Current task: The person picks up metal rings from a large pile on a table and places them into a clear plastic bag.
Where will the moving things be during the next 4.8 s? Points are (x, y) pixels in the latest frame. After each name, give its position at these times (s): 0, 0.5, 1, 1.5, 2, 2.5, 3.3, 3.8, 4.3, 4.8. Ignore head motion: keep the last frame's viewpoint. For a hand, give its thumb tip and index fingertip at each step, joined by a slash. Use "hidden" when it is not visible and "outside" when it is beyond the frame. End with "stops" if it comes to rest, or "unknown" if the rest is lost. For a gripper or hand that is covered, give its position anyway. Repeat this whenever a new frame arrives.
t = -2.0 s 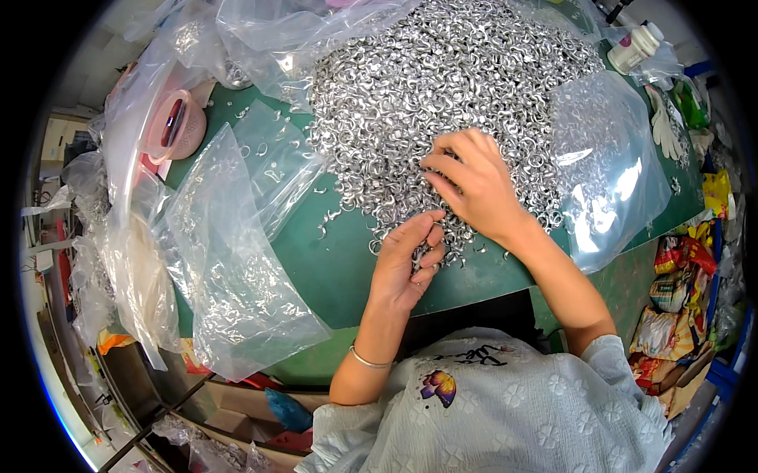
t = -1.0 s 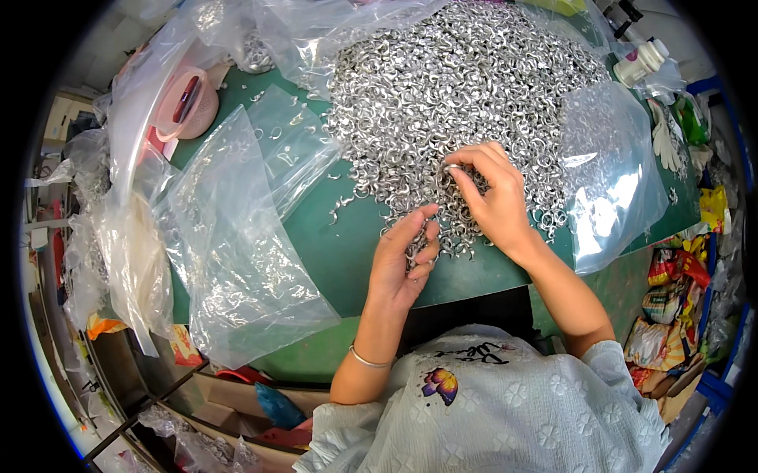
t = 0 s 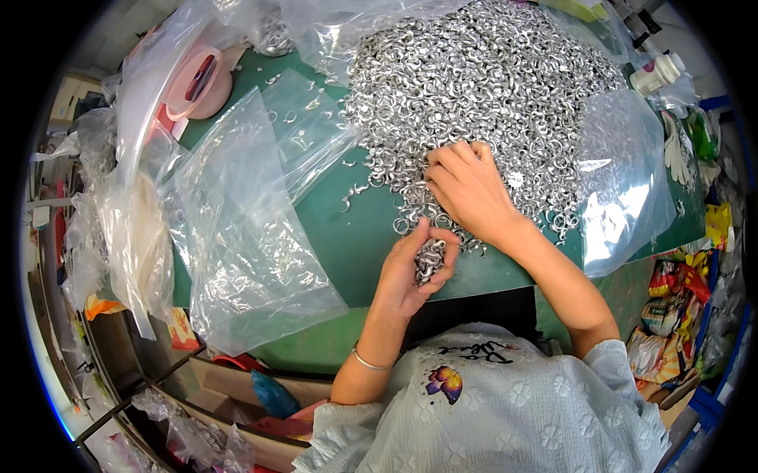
clear plastic bag: (623, 179) (623, 179) (623, 179) (623, 179) (623, 179) (623, 179) (637, 181) (662, 189) (695, 207) (684, 196)
handful of silver metal pieces: (429, 259) (420, 256) (399, 261) (385, 267) (388, 259) (444, 233) (550, 253) (656, 178) (695, 187) (681, 178)
left hand: (425, 222)/(452, 237) (413, 223)/(438, 226) (391, 230)/(407, 233) (369, 235)/(378, 236) (366, 234)/(376, 217) (417, 215)/(430, 194) (553, 219)/(560, 219) (668, 155)/(658, 155) (676, 145)/(683, 131) (684, 134)/(676, 134)
right hand: (436, 185)/(433, 181) (438, 229)/(433, 218) (435, 199)/(435, 194) (421, 219)/(423, 211) (443, 200)/(433, 197) (447, 241)/(437, 203) (607, 241)/(608, 242) (661, 258)/(665, 255) (698, 264)/(702, 262) (702, 229)/(701, 231)

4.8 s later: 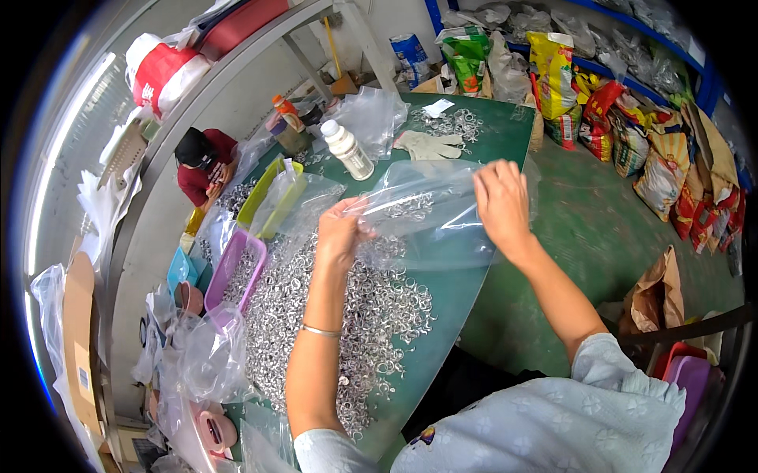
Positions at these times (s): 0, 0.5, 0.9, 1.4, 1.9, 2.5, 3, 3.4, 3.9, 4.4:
clear plastic bag: (426, 213) (392, 207) (403, 202) (413, 188) (407, 179) (416, 250) stops
left hand: (364, 197)/(368, 200) (317, 224)/(316, 214) (334, 203)/(340, 193) (389, 197)/(383, 193) (359, 135)/(347, 118) (376, 277)/(377, 261) (420, 339)/(416, 321) (400, 374)/(400, 358) (389, 395)/(387, 381) (385, 385)/(370, 374)
right hand: (475, 182)/(479, 181) (461, 165)/(454, 164) (464, 159)/(461, 160) (415, 232)/(408, 191) (423, 243)/(405, 218) (429, 266)/(407, 252) (427, 317)/(418, 291) (426, 294)/(418, 273) (417, 360)/(403, 331) (401, 360)/(390, 354)

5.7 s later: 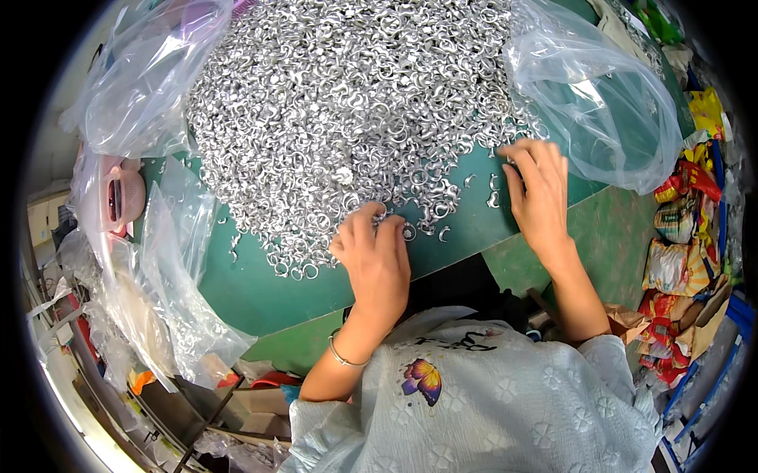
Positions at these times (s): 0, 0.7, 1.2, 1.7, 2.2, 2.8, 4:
small bunch of silver metal pieces: hidden (521, 189) (494, 198) (558, 196) (528, 188) (579, 196) hidden
left hand: (400, 230)/(401, 221) (383, 220)/(391, 198) (460, 205)/(459, 174) (480, 188)/(484, 166) (501, 199)/(503, 178) (517, 182)/(524, 172) (480, 185)/(485, 158)
right hand: (504, 174)/(498, 156) (519, 194)/(516, 182) (495, 202)/(501, 191) (540, 181)/(541, 178) (522, 189)/(533, 182) (558, 177)/(551, 170) (548, 169)/(536, 163)

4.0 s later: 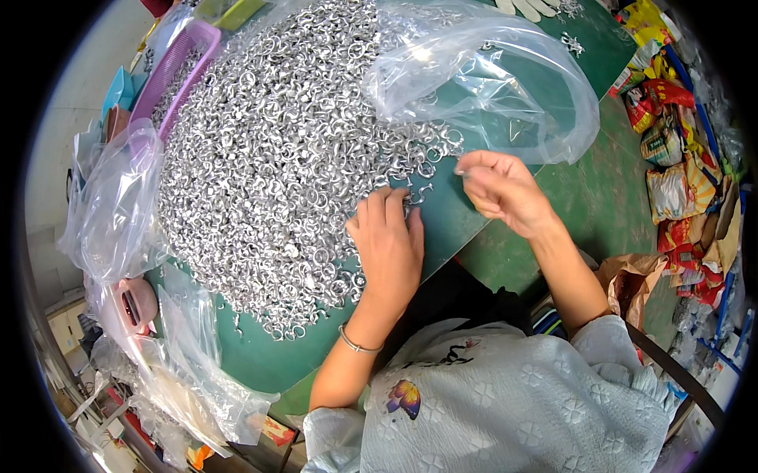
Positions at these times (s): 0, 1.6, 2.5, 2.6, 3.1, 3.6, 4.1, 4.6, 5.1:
small bunch of silver metal pieces: hidden (459, 166) (465, 178) (466, 179) (469, 186) (452, 213) (451, 205) (450, 196) (449, 187)
small cluster of silver rings: (438, 147) (434, 163) (450, 167) stops
left hand: (414, 212)/(407, 187) (399, 232)/(399, 214) (424, 179)/(417, 172) (413, 179)/(407, 172) (404, 216)/(387, 203) (362, 233)/(355, 224) (355, 229)/(356, 215) (375, 215)/(373, 202) (330, 213)/(337, 200)
right hand: (468, 174)/(456, 172) (434, 173)/(441, 158) (445, 146)/(457, 142) (445, 143)/(458, 144) (441, 190)/(434, 194) (423, 192)/(407, 184) (419, 192)/(420, 183) (408, 188)/(409, 175) (428, 167)/(421, 177)

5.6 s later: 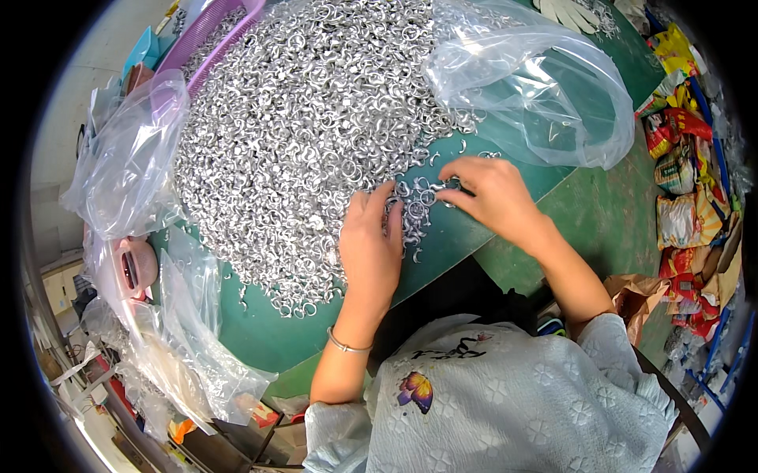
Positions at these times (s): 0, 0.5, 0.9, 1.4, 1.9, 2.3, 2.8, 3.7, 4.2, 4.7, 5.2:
small bunch of silver metal pieces: (456, 184) (489, 168) hidden hidden hidden hidden hidden hidden hidden (473, 193) (480, 183)
left hand: (397, 205)/(392, 188) (387, 197)/(382, 193) (413, 222)/(405, 202) (398, 225)/(388, 205) (386, 227)/(383, 217) (402, 242)/(396, 222) (380, 236)/(373, 218) (393, 230)/(387, 213) (427, 218)/(416, 197) (414, 214)/(408, 197) (431, 211)/(424, 188)
right hand: (445, 192)/(449, 178) (480, 139)/(478, 167) (451, 208)/(451, 190) (443, 202)/(439, 188) (446, 209)/(442, 197) (423, 223)/(421, 212) (412, 219)/(404, 208) (445, 180)/(447, 176) (438, 200)/(437, 190) (446, 189)/(449, 184) (447, 186)/(450, 191)

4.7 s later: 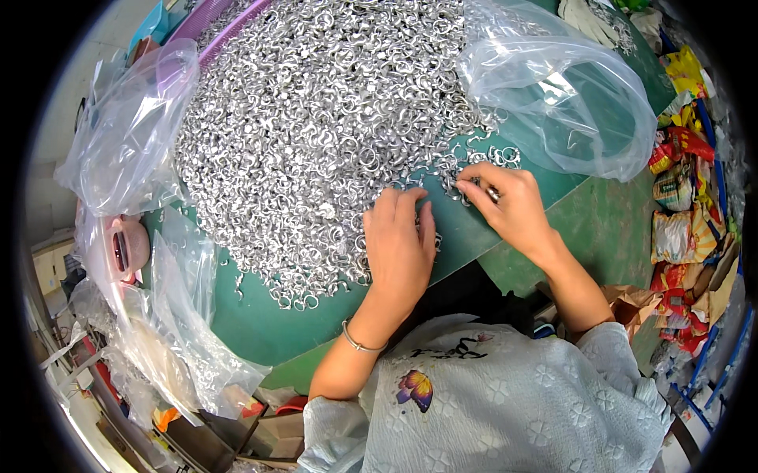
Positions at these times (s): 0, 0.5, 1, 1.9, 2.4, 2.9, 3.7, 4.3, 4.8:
small bunch of silver metal pieces: (489, 193) (498, 184) hidden hidden (472, 173) (493, 172) (472, 179) (485, 183) (448, 191)
left hand: (428, 209)/(425, 191) (446, 208)/(441, 184) (423, 190)/(418, 186) (405, 188)/(403, 182) (400, 188)/(402, 181) (396, 190)/(397, 185) (400, 188)/(406, 177) (396, 189)/(402, 178) (406, 192)/(412, 182)
right hand: (463, 187)/(466, 181) (465, 184)/(466, 189) (458, 185)/(452, 166) (450, 185)/(450, 173) (457, 172)/(461, 163) (470, 141)/(468, 149) (446, 183)/(446, 168) (459, 160)/(454, 170) (420, 201)/(413, 187)

